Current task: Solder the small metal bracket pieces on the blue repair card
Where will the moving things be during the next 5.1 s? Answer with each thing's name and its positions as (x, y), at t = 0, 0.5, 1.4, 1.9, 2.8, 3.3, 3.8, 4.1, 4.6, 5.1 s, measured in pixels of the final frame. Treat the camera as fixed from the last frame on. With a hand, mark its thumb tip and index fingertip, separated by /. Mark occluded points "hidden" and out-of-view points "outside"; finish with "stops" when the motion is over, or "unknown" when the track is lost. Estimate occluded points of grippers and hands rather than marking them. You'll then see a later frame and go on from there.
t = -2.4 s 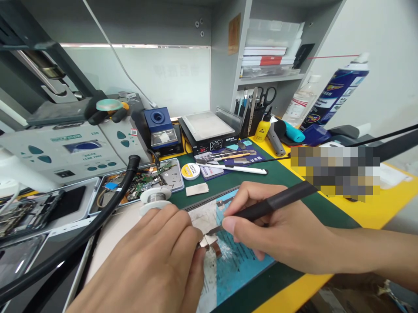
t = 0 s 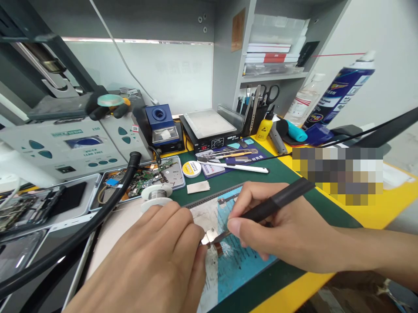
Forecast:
left hand: (200, 242)/(197, 255) (198, 243)/(195, 259) (202, 242)/(198, 256) (201, 239)/(195, 258) (203, 239)/(197, 257) (200, 241)/(194, 261) (198, 242)/(192, 262) (198, 242)/(194, 259) (202, 242)/(195, 260) (204, 243)/(196, 261)
right hand: (226, 237)/(238, 228) (228, 235)/(240, 225) (235, 229)/(247, 223) (234, 228)/(247, 222) (233, 228)/(245, 220) (227, 222)/(242, 216) (226, 223)/(241, 215) (225, 220)/(240, 215) (226, 216)/(240, 216) (225, 223)/(238, 222)

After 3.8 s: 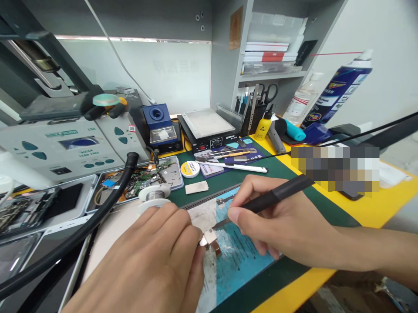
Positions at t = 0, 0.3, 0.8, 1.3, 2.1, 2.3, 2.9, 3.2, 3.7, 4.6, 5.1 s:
left hand: (196, 243)/(190, 264) (196, 243)/(192, 260) (200, 244)/(193, 262) (202, 244)/(194, 263) (202, 248)/(193, 268) (204, 250)/(195, 264) (196, 242)/(195, 258) (195, 239)/(195, 257) (213, 247)/(208, 242) (202, 241)/(196, 257) (201, 241)/(195, 259)
right hand: (224, 224)/(239, 216) (223, 221)/(238, 215) (225, 217)/(238, 217) (224, 224)/(236, 223) (223, 222)/(235, 225) (224, 234)/(234, 225) (225, 242)/(235, 228) (226, 241)/(237, 230) (225, 237)/(235, 226) (231, 233)/(242, 223) (232, 230)/(242, 222)

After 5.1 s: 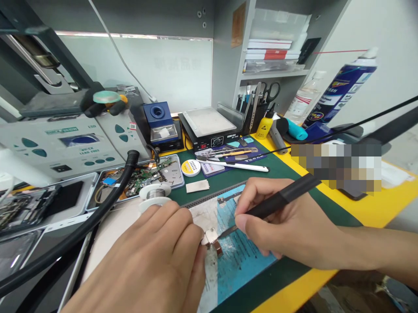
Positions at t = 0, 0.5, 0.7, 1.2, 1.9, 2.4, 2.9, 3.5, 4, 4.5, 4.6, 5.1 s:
black soldering iron: (283, 197) (282, 195) (279, 195) (277, 194) (277, 194) (278, 193) (278, 187) (288, 201) (285, 209) (285, 212) (286, 213) (290, 215)
left hand: (202, 240)/(196, 258) (202, 239)/(202, 248) (201, 244)/(195, 263) (203, 243)/(194, 263) (199, 242)/(195, 261) (201, 240)/(195, 258) (198, 238)/(197, 251) (190, 240)/(197, 252) (189, 243)/(196, 255) (202, 240)/(200, 243) (198, 242)/(198, 250) (192, 244)/(197, 256)
right hand: (234, 229)/(244, 221) (231, 224)/(241, 217) (229, 228)/(241, 215) (226, 219)/(239, 215) (226, 220)/(239, 215) (227, 224)/(239, 215) (226, 218)/(236, 211) (238, 227)/(239, 219) (236, 233)/(231, 225) (238, 232)/(232, 227) (237, 234)/(232, 228) (241, 241)/(236, 238)

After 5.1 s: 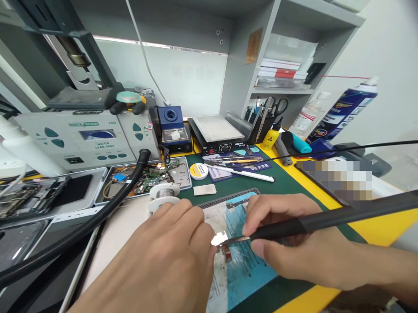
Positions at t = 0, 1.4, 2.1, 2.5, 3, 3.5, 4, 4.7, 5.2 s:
black soldering iron: (302, 223) (306, 214) (307, 200) (301, 198) (302, 210) (300, 217) (302, 219) (307, 223) (309, 224)
left hand: (201, 246)/(205, 260) (199, 247)/(205, 258) (201, 241)/(214, 246) (219, 245)/(213, 247) (214, 242)/(218, 242) (210, 243)/(211, 247) (213, 242)/(215, 245) (210, 242)/(212, 245) (203, 243)/(207, 251)
right hand: (252, 247)/(247, 243) (259, 244)/(256, 239) (259, 228)/(259, 220) (253, 221)/(257, 218) (252, 233)/(254, 224) (253, 236)/(251, 230) (254, 241)/(252, 232) (259, 248)/(259, 238) (261, 251)/(262, 241)

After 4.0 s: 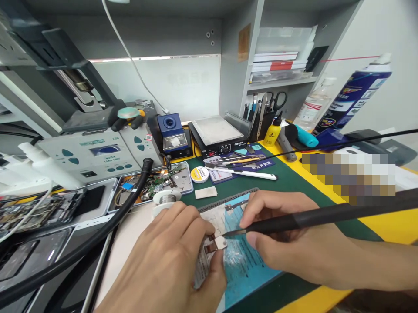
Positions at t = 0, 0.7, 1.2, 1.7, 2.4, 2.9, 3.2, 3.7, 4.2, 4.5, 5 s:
black soldering iron: (295, 220) (302, 224) (303, 224) (303, 225) (292, 224) (292, 223) (290, 220) (287, 217) (288, 218) (292, 225) (293, 228)
left hand: (210, 244)/(213, 246) (208, 244)/(211, 247) (202, 245)/(205, 253) (204, 247)/(206, 256) (202, 250)/(204, 261) (203, 249)/(207, 256) stops
right hand: (250, 242)/(246, 234) (255, 249)/(253, 240) (256, 252)/(255, 243) (256, 255)/(256, 246) (246, 253)/(247, 245) (243, 251)/(247, 244) (243, 247)/(249, 243) (237, 234)/(246, 237) (239, 239)/(245, 236) (244, 247)/(241, 239) (245, 250)/(241, 241)

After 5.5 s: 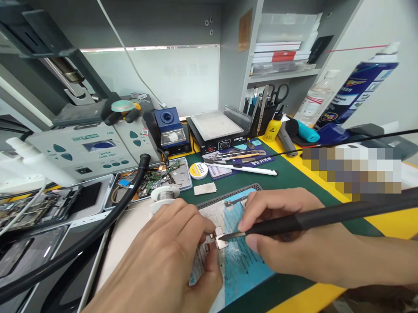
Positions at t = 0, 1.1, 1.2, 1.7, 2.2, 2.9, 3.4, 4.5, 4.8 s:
black soldering iron: (298, 222) (302, 219) (303, 219) (303, 220) (303, 221) (305, 220) (308, 222) (303, 214) (298, 210)
right hand: (249, 245)/(245, 237) (250, 240)/(251, 232) (250, 240)/(253, 232) (250, 242)/(253, 234) (250, 243)/(254, 235) (253, 244)/(255, 233) (254, 246)/(256, 238) (256, 247)/(260, 241) (253, 242)/(259, 235)

